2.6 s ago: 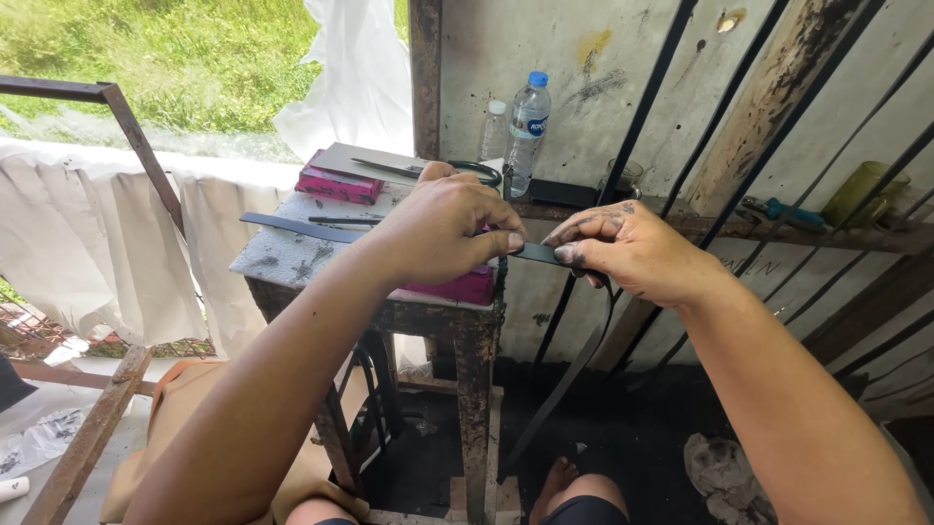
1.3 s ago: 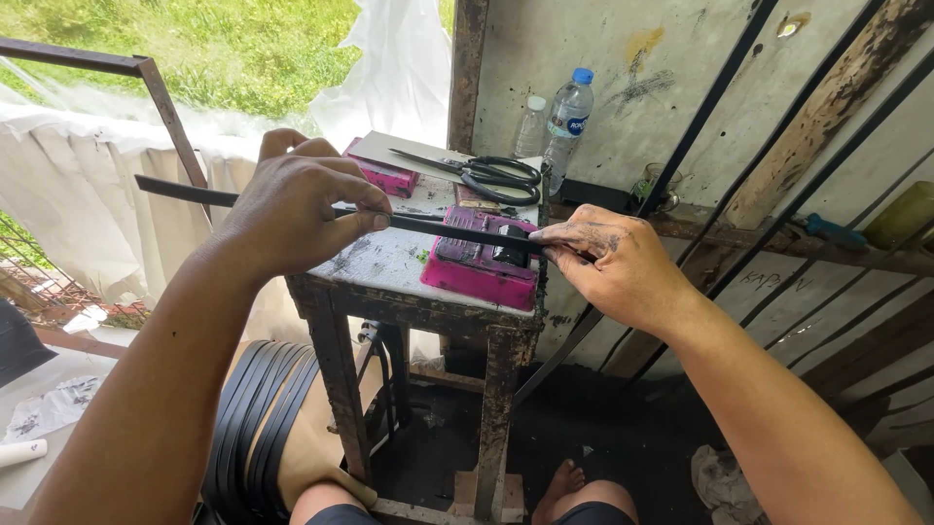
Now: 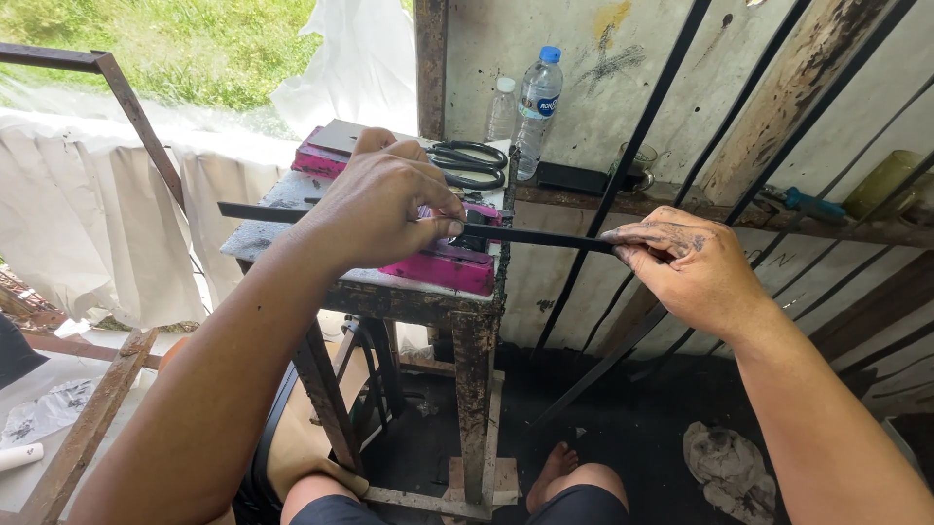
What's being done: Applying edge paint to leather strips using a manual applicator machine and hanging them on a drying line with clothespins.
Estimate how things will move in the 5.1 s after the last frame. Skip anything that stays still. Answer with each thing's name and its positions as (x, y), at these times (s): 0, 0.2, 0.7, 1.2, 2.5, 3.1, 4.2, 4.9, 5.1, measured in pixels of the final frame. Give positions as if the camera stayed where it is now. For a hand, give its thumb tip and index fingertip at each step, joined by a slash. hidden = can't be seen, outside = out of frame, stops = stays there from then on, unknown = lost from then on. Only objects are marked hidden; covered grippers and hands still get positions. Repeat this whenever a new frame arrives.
black leather strip: (607, 246) (617, 249) (652, 281) (634, 269) (537, 227) (519, 226) (617, 244) (637, 248) (648, 250)
left hand: (461, 227)/(459, 219) (473, 230)/(468, 220) (481, 214)/(480, 211) (483, 199)/(479, 198) (334, 201)/(334, 192) (328, 199)/(330, 192) (442, 222)/(443, 209) (434, 221)/(433, 208) (446, 221)/(447, 210)
right hand: (623, 244)/(607, 238) (630, 246)/(617, 241) (638, 255)/(617, 253) (615, 231)/(596, 245) (537, 220)/(521, 215) (526, 225)/(507, 220) (632, 246)/(615, 240) (650, 252)/(631, 241) (659, 254)/(642, 241)

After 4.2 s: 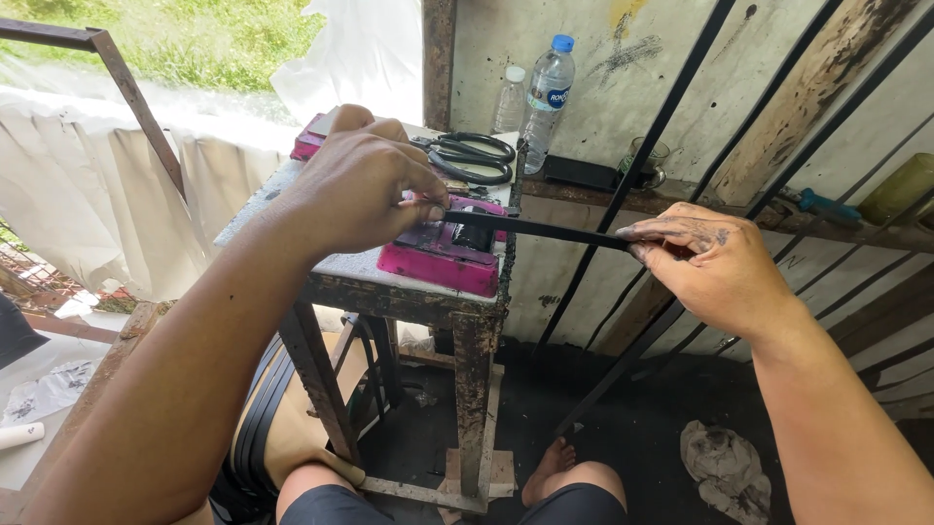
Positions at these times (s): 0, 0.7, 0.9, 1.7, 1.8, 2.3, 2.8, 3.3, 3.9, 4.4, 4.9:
black leather strip: (628, 245) (648, 250) (659, 252) (705, 258) (713, 259) (768, 263) (785, 279) (745, 279) (704, 282) (693, 302) (712, 325)
left hand: (447, 217)/(448, 203) (438, 215)/(437, 202) (451, 216)/(452, 205) (484, 220)/(484, 205) (493, 223)/(493, 207) (527, 225)/(523, 221) (528, 206)/(527, 207) (498, 200)/(499, 198) (479, 192)/(485, 193) (491, 206)/(485, 210) (597, 188)/(594, 195)
right hand: (642, 247)/(625, 240) (661, 253)/(641, 242) (670, 256)/(652, 242) (720, 262)/(700, 249) (729, 262)/(708, 250) (773, 260)/(760, 253) (776, 257)/(771, 237) (742, 243)/(735, 220) (702, 246)/(694, 225) (685, 276)/(679, 252) (690, 298)/(679, 292)

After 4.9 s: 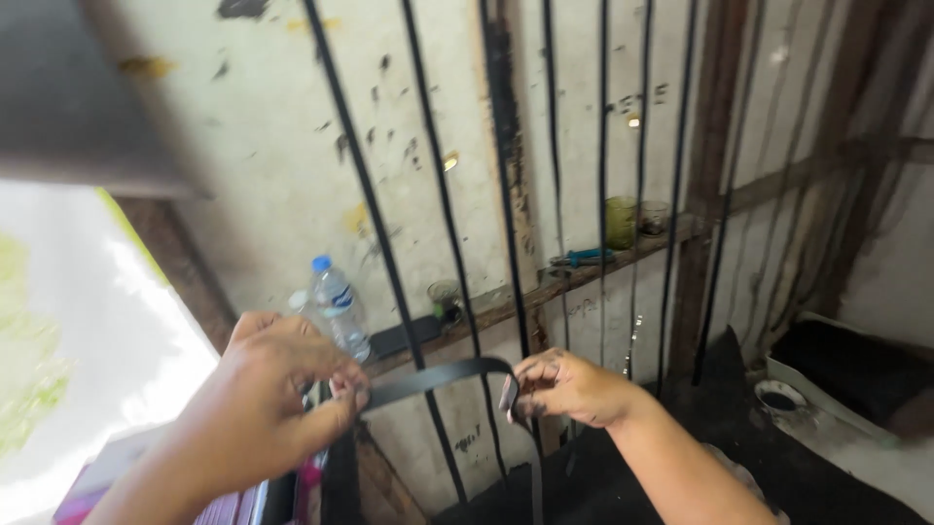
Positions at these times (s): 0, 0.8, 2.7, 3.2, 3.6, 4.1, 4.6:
black leather strip: (525, 430) hidden outside outside outside outside outside
left hand: (358, 395)/(363, 398) (622, 307)/(589, 288) unknown
right hand: (513, 407)/(505, 406) (684, 337)/(664, 334) outside outside outside outside outside

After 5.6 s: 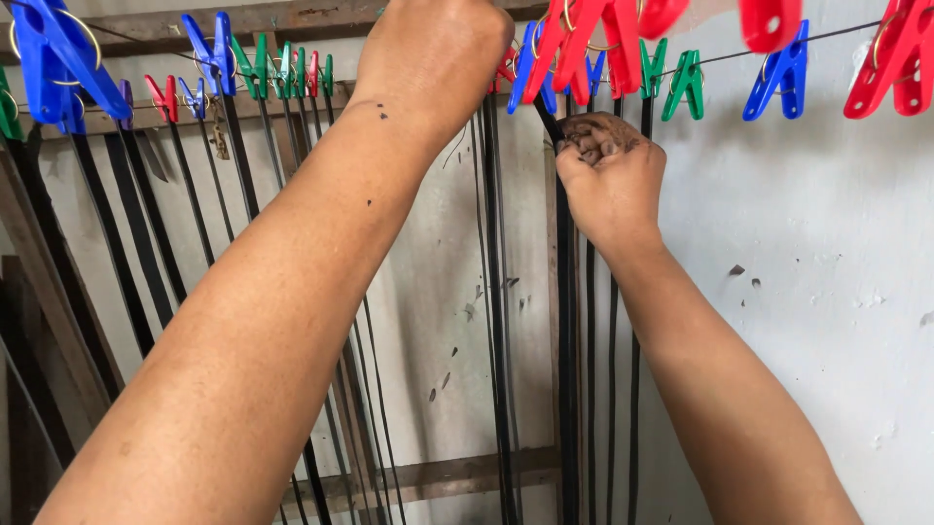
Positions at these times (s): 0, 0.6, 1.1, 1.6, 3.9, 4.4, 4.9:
black leather strip: (566, 328) (569, 328) (543, 329) (523, 338) hidden hidden hidden
left hand: (446, 55)/(471, 62) (470, 57)/(488, 69) (481, 56)/(515, 7) (362, 189)/(420, 92) unknown
right hand: (576, 150)/(567, 151) (569, 141)/(565, 145) (551, 147)/(543, 112) (525, 137)/(513, 104) unknown

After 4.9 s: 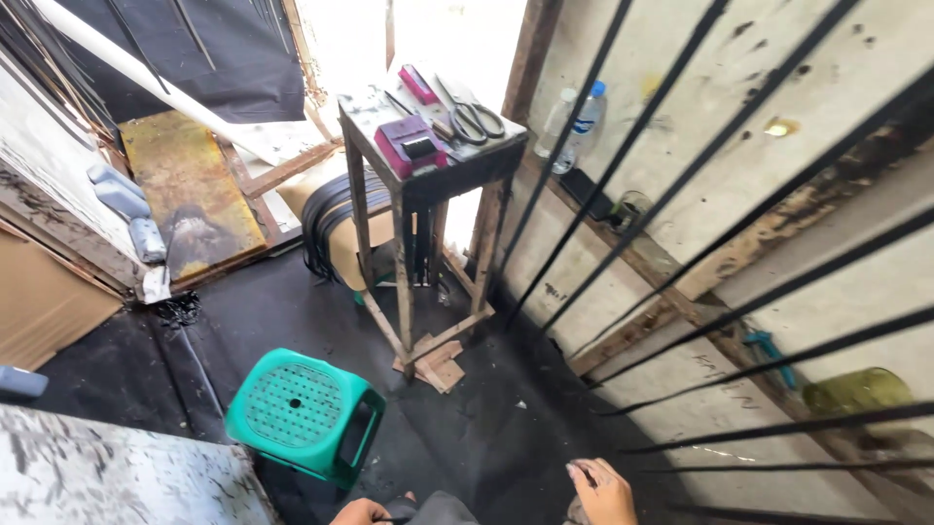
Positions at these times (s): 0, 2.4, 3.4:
left hand: (393, 521)/outside (344, 236)/(343, 235) (340, 238)/(337, 238)
right hand: (572, 468)/(572, 464) (452, 380)/(453, 381) (404, 383)/(410, 382)

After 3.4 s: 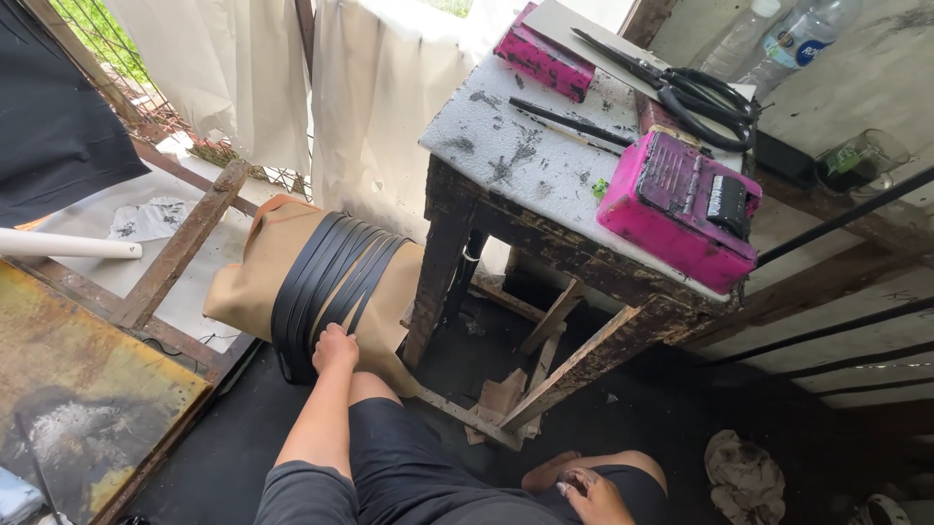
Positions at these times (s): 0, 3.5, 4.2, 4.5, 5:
black leather strip: (362, 303) (633, 463) (686, 399) (700, 345) (727, 324)
left hand: (350, 334)/(342, 334) (496, 426)/(507, 390) (608, 402)/(613, 389) (630, 348)/(645, 323) (624, 316)/(634, 309)
right hand: (565, 486)/(563, 475) (703, 470)/(709, 454) (783, 432)/(772, 394) (783, 373)/(774, 333) (846, 353)/(826, 316)

